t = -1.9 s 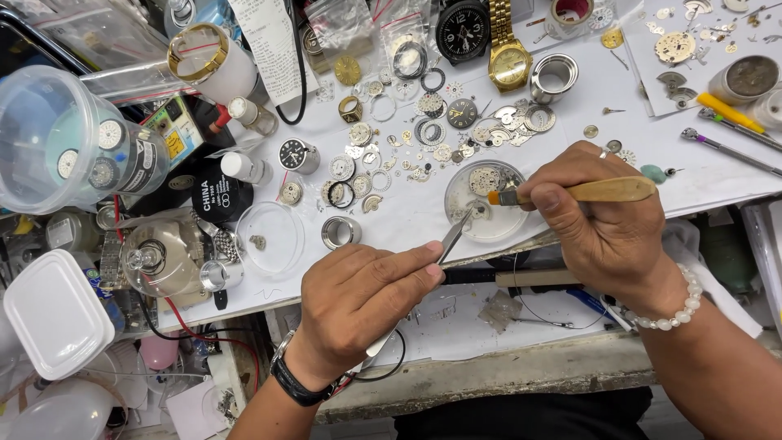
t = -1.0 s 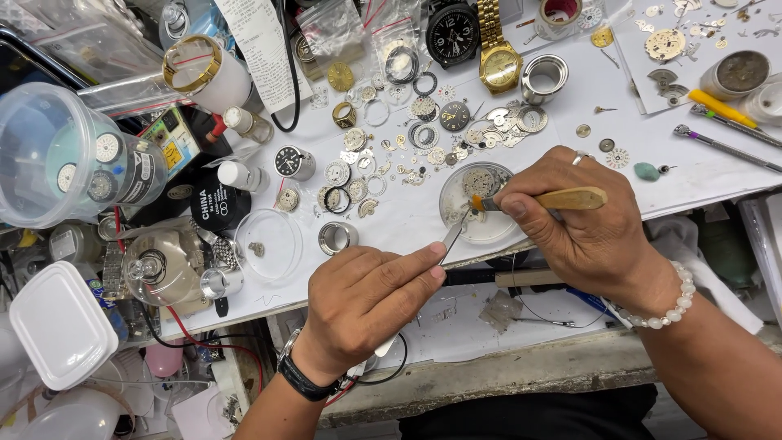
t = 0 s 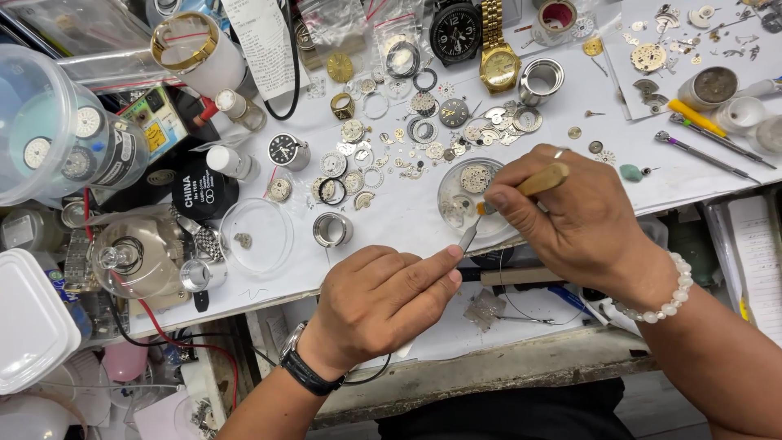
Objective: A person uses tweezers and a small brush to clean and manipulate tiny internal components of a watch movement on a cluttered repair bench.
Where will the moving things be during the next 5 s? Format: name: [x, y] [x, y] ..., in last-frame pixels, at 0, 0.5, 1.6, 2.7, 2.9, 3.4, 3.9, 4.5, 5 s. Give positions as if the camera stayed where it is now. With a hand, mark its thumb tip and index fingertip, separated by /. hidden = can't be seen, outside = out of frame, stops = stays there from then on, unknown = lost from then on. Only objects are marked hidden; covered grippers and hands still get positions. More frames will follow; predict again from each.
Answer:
metal tweezers: [437, 288] [433, 289] [439, 285] [411, 222] [400, 248] [433, 278] [437, 277] stops
wooden-handled brush: [524, 191] [525, 189] [544, 183] [556, 200] [550, 206] [530, 200] [531, 197] [556, 188] [534, 193]
left hand: [451, 274]/[449, 279] [451, 273]/[442, 284] [457, 277]/[450, 282] [439, 222]/[415, 202] [428, 249]/[413, 226] [443, 273]/[444, 266] [441, 270]/[448, 264] [447, 276]/[447, 277] [442, 269]/[452, 263]
right hand: [494, 197]/[495, 201] [497, 194]/[495, 203] [511, 186]/[508, 185] [519, 200]/[523, 199] [513, 208]/[508, 201] [499, 199]/[493, 198] [502, 196]/[498, 197] [524, 190]/[515, 187] [503, 195]/[499, 193]

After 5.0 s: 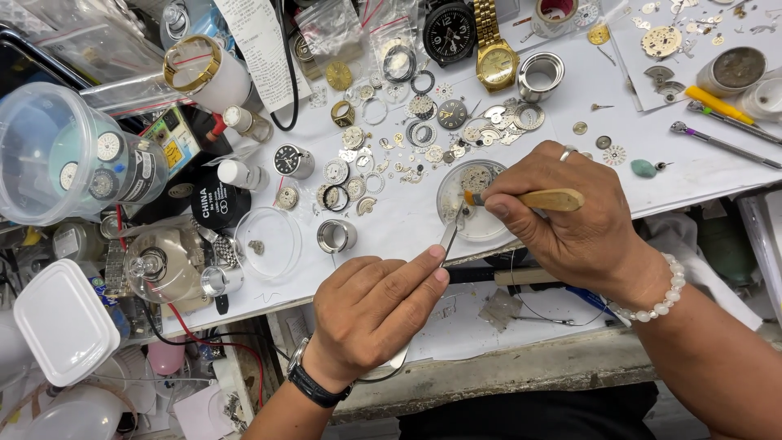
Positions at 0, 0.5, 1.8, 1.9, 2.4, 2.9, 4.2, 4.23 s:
metal tweezers: [430, 286] [416, 303] [386, 277] [387, 277] [375, 279] [386, 282] [402, 283] [402, 283]
wooden-handled brush: [525, 199] [531, 211] [578, 188] [581, 185] [575, 185] [575, 176] [581, 194] [581, 194]
tiny dark watch gear: [466, 211] hidden [485, 223] stops
left hand: [432, 279]/[441, 273] [426, 293]/[425, 294] [412, 266]/[392, 268] [415, 267]/[397, 255] [403, 272]/[392, 261] [416, 269]/[403, 262] [432, 271]/[417, 260] [433, 271]/[417, 260]
right hand: [493, 202]/[491, 199] [493, 219]/[488, 213] [553, 184]/[537, 192] [557, 180]/[542, 183] [549, 193]/[537, 177] [574, 170]/[540, 166] [566, 194]/[541, 190] [566, 194]/[541, 190]

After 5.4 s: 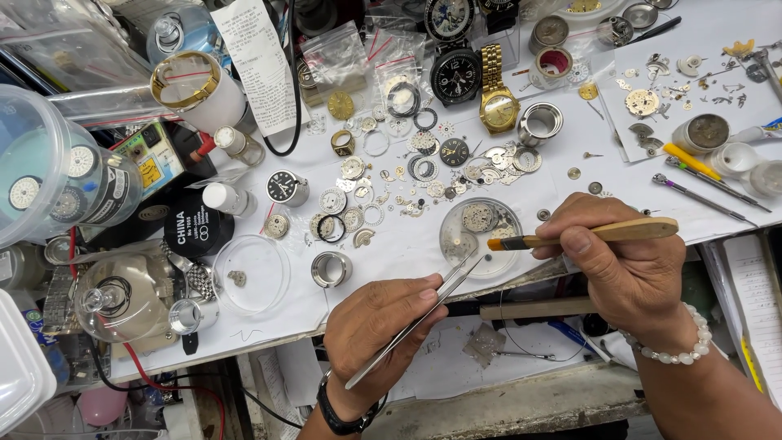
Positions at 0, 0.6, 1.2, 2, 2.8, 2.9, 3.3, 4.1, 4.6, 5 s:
metal tweezers: [413, 320] [410, 319] [407, 317] [413, 323] [424, 329] [430, 328] [442, 334] [449, 340] [429, 314] [411, 238]
wooden-handled brush: [584, 235] [590, 227] [589, 227] [585, 223] [560, 237] [552, 242] [567, 227] [541, 237] [569, 228] [558, 251]
left hand: [443, 307]/[432, 297] [437, 312]/[437, 299] [435, 306]/[429, 297] [445, 312]/[443, 300] [429, 318]/[452, 305] [437, 317]/[456, 305] [459, 317]/[456, 316] [472, 315]/[453, 327] [460, 309]/[458, 296] [446, 241]/[418, 231]
right hand: [570, 232]/[543, 229] [579, 229]/[555, 220] [572, 229]/[552, 220] [570, 229]/[548, 219] [532, 245]/[522, 235] [525, 249]/[523, 242] [545, 231]/[529, 227] [523, 248]/[506, 255] [549, 229]/[533, 233] [529, 254]/[528, 246]

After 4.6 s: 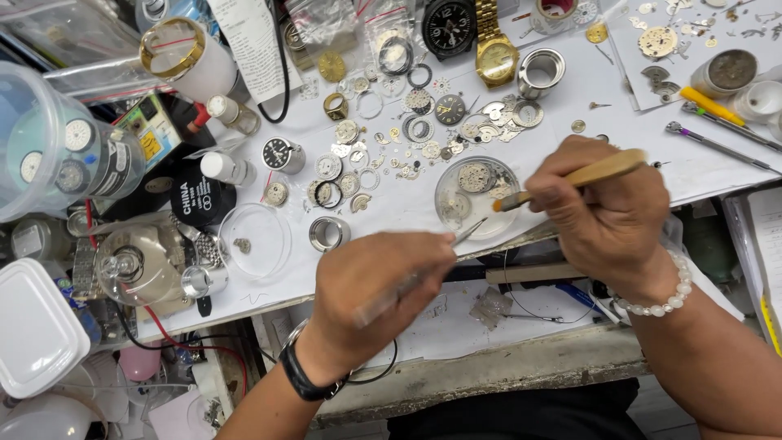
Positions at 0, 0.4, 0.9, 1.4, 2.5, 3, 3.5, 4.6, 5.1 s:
metal tweezers: [420, 273] [404, 198] [383, 256] [415, 271] [414, 249] stops
wooden-handled brush: [569, 182] [556, 207] [530, 209] [557, 189] [524, 210] [520, 200] [519, 203] [530, 188] [524, 193]
left hand: [451, 267]/[449, 254] [440, 200]/[412, 191] [422, 248]/[403, 221] [442, 260]/[443, 253] [442, 237]/[431, 230] [441, 229]/[423, 228] [436, 229]/[423, 234] stops
right hand: [547, 184]/[532, 190] [524, 210]/[526, 203] [501, 220]/[498, 205] [534, 190]/[520, 187] [501, 214]/[503, 215] [495, 206]/[497, 200] [484, 221]/[499, 215] [499, 200]/[505, 193] [497, 208]/[501, 201]

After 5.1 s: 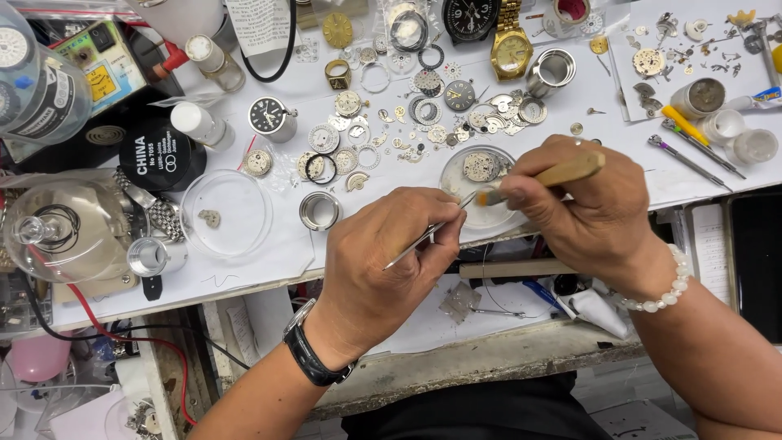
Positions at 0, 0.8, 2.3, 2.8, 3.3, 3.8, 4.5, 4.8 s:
metal tweezers: [431, 230] [432, 230] [452, 282] [409, 215] [395, 204] [424, 270] [406, 200] [422, 244]
wooden-handled brush: [541, 180] [549, 175] [552, 180] [577, 178] [579, 173] [547, 180] [586, 160] [568, 192]
small silver watch movement part: hidden hidden [487, 192] [499, 210] [481, 198] [488, 206] stops
left hand: [454, 208]/[447, 213] [452, 209]/[449, 213] [467, 258]/[467, 263] [445, 217]/[418, 194] [428, 207]/[405, 191] [441, 257]/[453, 247] [442, 206]/[420, 178] [458, 248]/[450, 226]
right hand: [515, 192]/[514, 187] [520, 181]/[522, 178] [526, 185]/[518, 183] [554, 179]/[547, 183] [562, 171]/[537, 172] [529, 177]/[518, 177] [577, 149]/[540, 172] [548, 191]/[528, 206]

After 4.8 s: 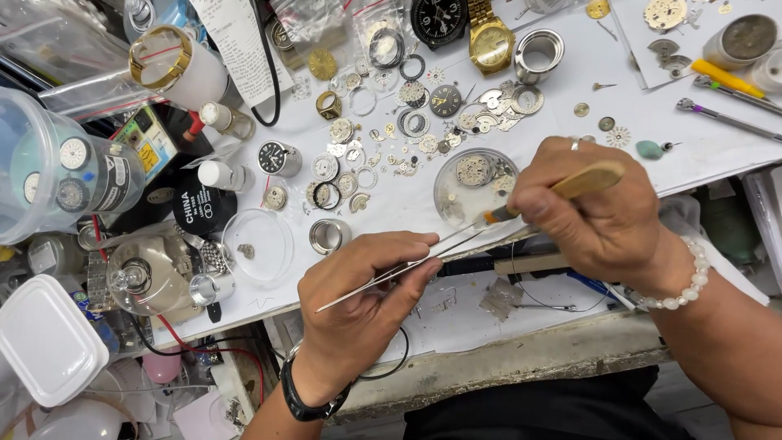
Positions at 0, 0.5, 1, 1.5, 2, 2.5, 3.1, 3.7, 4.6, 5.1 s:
metal tweezers: [398, 269] [404, 264] [406, 255] [406, 256] [399, 263] [406, 263] stops
wooden-handled brush: [552, 194] [548, 182] [560, 174] [540, 193] [603, 162] [600, 165] [537, 192] [551, 182] [608, 153] [616, 157]
small silver watch movement part: [479, 212] [480, 208] [481, 204] [483, 203] [485, 202] [482, 202] [483, 203] [483, 204] [491, 197] [489, 192]
left hand: [438, 267]/[423, 249] [442, 257]/[430, 244] [439, 245]/[429, 237] [440, 240]/[430, 235] [438, 244]/[422, 240] [443, 245]/[429, 238] [446, 242]/[433, 237] [444, 241]/[432, 239] stops
right hand: [525, 199]/[516, 213] [526, 179]/[516, 184] [529, 170]/[523, 189] [501, 202]/[503, 197] [567, 159]/[558, 168] [566, 161]/[553, 168] [502, 204]/[509, 214] [516, 189]/[521, 195] [577, 148]/[567, 157] [587, 150]/[575, 155]

